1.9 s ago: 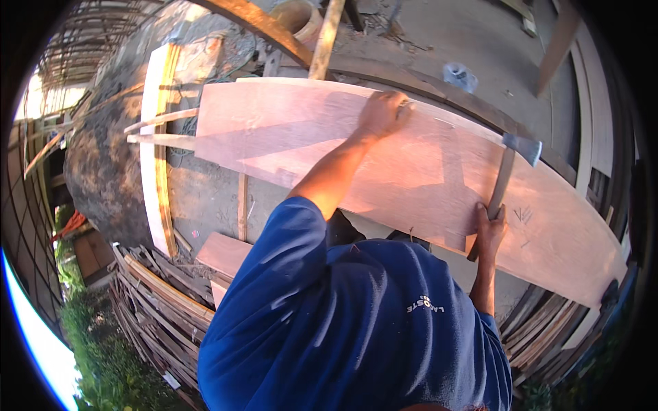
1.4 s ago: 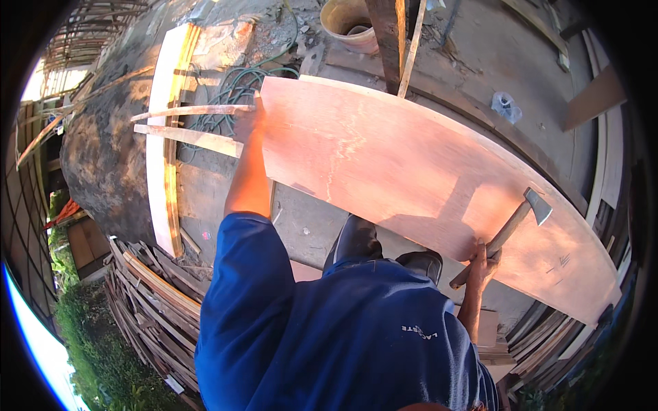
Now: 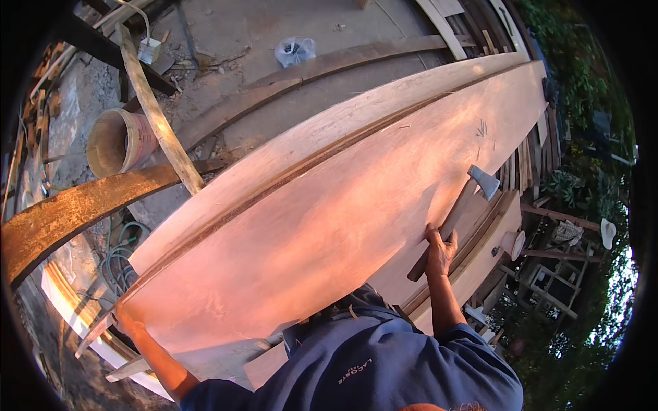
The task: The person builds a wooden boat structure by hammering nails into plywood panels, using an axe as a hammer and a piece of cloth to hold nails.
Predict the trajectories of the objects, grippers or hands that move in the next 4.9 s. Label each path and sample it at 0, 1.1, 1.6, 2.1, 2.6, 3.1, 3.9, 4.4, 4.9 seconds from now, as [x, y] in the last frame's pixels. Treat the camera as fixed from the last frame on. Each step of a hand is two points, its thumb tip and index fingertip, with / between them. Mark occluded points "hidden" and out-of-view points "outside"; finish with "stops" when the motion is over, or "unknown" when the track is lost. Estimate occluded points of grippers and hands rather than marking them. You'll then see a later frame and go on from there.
axe with wooden handle: [458, 211] [449, 212] [430, 195] [425, 200] [434, 174] [437, 166] [467, 180] [420, 176] [405, 192]
long curved plywood panel: [344, 216] [349, 228] [340, 223] [342, 223] [344, 222] [326, 213] [324, 190] [317, 169] [318, 153]
left hand: [118, 298]/[121, 296] [112, 309]/[112, 301] [107, 299]/[115, 294] [107, 296]/[116, 290] [112, 295]/[117, 290] [110, 290]/[114, 285] [106, 274]/[112, 270] [103, 264]/[109, 262] [104, 280]/[107, 280]
right hand: [431, 226]/[436, 229] [428, 232]/[432, 227] [414, 235]/[423, 233] [415, 238]/[416, 235] [431, 215]/[439, 211] [431, 205]/[438, 205] [435, 201]/[443, 201] [416, 195]/[419, 207] [467, 159]/[467, 162]

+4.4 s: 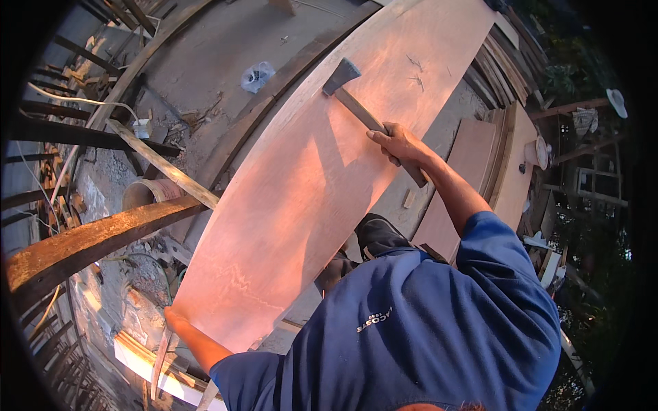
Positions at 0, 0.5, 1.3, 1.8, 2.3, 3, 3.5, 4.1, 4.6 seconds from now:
axe with wooden handle: [364, 115] [358, 133] [358, 133] [357, 136] [362, 133] [248, 282] [244, 284] [182, 311] [189, 297]
long curved plywood panel: [324, 164] [318, 150] [310, 169] [310, 169] [310, 169] [310, 169] [293, 199] [238, 284] [238, 284]
small metal nail: hidden [417, 82] [409, 187] [302, 275] [208, 336] [174, 336] [175, 334] [170, 330] [170, 327]
left hand: [163, 300]/[168, 299] [165, 309]/[169, 312] [368, 207]/[370, 193] [290, 259]/[284, 256] [207, 321]/[204, 318] [182, 311]/[177, 309] [175, 302]/[174, 300] [177, 302]/[175, 300] [180, 299]/[174, 297]
right hand: [374, 132]/[385, 142] [419, 86]/[424, 89] [370, 192]/[373, 194] [373, 173]/[372, 147] [365, 146]/[367, 151] [276, 292]/[281, 284] [270, 294]/[272, 281] [210, 312]/[200, 301] [215, 297]/[209, 287]

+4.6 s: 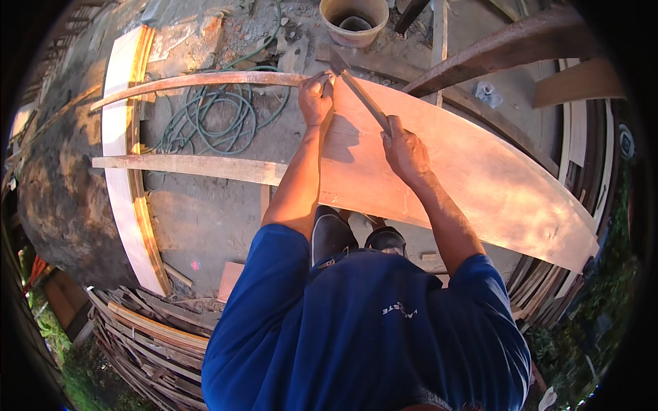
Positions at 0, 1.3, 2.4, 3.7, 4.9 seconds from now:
axe with wooden handle: [366, 101] [424, 106] [432, 106] [434, 119] [440, 128]
long curved plywood panel: [463, 175] [452, 153] [442, 145] [442, 153] [424, 156]
small metal nail: [331, 81] [340, 70] stops
left hand: [330, 83]/[329, 74] [319, 81]/[310, 86] [315, 75]/[312, 81] [311, 84]/[303, 91] [313, 92]/[305, 97]
right hand: [386, 135]/[394, 125] [424, 141]/[434, 140] [429, 147]/[439, 144] [428, 167]/[439, 160] [435, 162]/[445, 171]

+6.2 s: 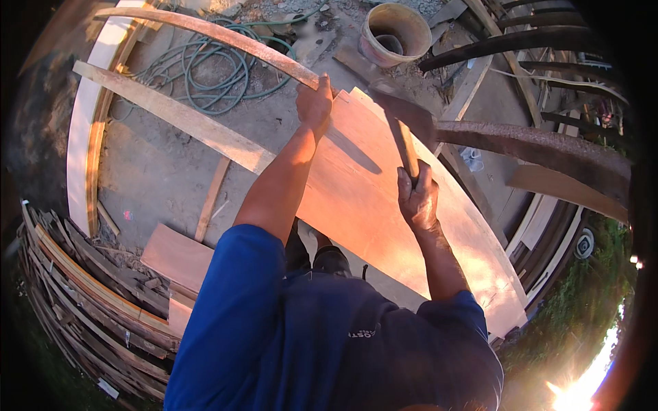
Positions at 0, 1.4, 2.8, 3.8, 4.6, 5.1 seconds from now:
axe with wooden handle: [406, 146] [390, 197] [357, 339] [384, 346] [442, 360] [485, 346]
long curved plywood panel: [406, 221] [433, 236] [460, 181] stops
left hand: [327, 77]/[313, 86] [363, 103]/[354, 85] [358, 194]/[363, 162] [470, 313]/[472, 316] [486, 300]/[488, 298] [498, 307]/[500, 304]
right hand: [402, 170]/[414, 161] [383, 223]/[391, 228] [335, 331]/[334, 329] [361, 340]/[355, 338] [427, 355]/[424, 354] [477, 343]/[475, 340]

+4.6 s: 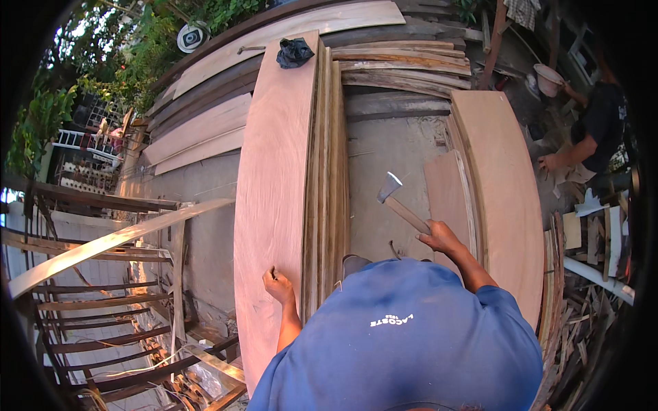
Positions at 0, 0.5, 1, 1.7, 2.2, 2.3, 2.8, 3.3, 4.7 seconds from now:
axe with wooden handle: [407, 214] [327, 134] [290, 98] [279, 100] stops
long curved plywood panel: [271, 211] [271, 211] [271, 211] [271, 211] [277, 76] [277, 78] [272, 96] stops
dark crumpled cloth nail bag: [294, 52] [294, 52] [294, 52] [291, 68] [291, 70] [292, 71] [293, 64] stops
left hand: [276, 271]/[273, 266] [273, 201]/[271, 195] [260, 205]/[258, 204] [291, 72]/[288, 71] [291, 77]/[289, 76] [291, 78]/[289, 77] [295, 70]/[292, 70] [294, 69]/[292, 72] [312, 71]/[300, 62]
right hand: [420, 238]/[426, 232] [341, 148]/[344, 149] [293, 108]/[297, 111] [332, 50]/[333, 54] [318, 46]/[316, 49] [318, 47]/[317, 49] [321, 45]/[323, 49] [318, 41]/[320, 47] [290, 50]/[290, 57]

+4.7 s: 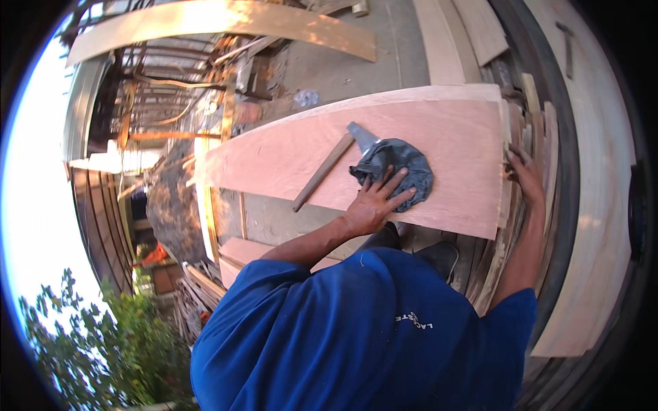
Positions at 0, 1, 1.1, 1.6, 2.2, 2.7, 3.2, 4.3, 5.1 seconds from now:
long curved plywood panel: [334, 156] [313, 156] [313, 157] [313, 155] [312, 156] [307, 156] [311, 156] [344, 157] [328, 166]
dark crumpled cloth nail bag: [395, 174] [400, 174] [402, 175] [404, 173] [406, 174] [401, 174] [404, 176] [403, 176] [400, 186]
left hand: [384, 213]/[411, 192] [402, 209]/[427, 188] [404, 209]/[427, 189] [409, 205]/[431, 187] [409, 209]/[431, 188] [405, 207]/[430, 187] [405, 211]/[427, 193] [404, 220]/[421, 190] [402, 229]/[410, 207]
right hand: [507, 150]/[504, 143] [517, 182]/[512, 194] [514, 187]/[514, 205] [516, 192]/[518, 208] [512, 207]/[511, 200] [501, 223]/[504, 188] [493, 203]/[497, 179] [492, 223]/[507, 202] [467, 177]/[468, 157]

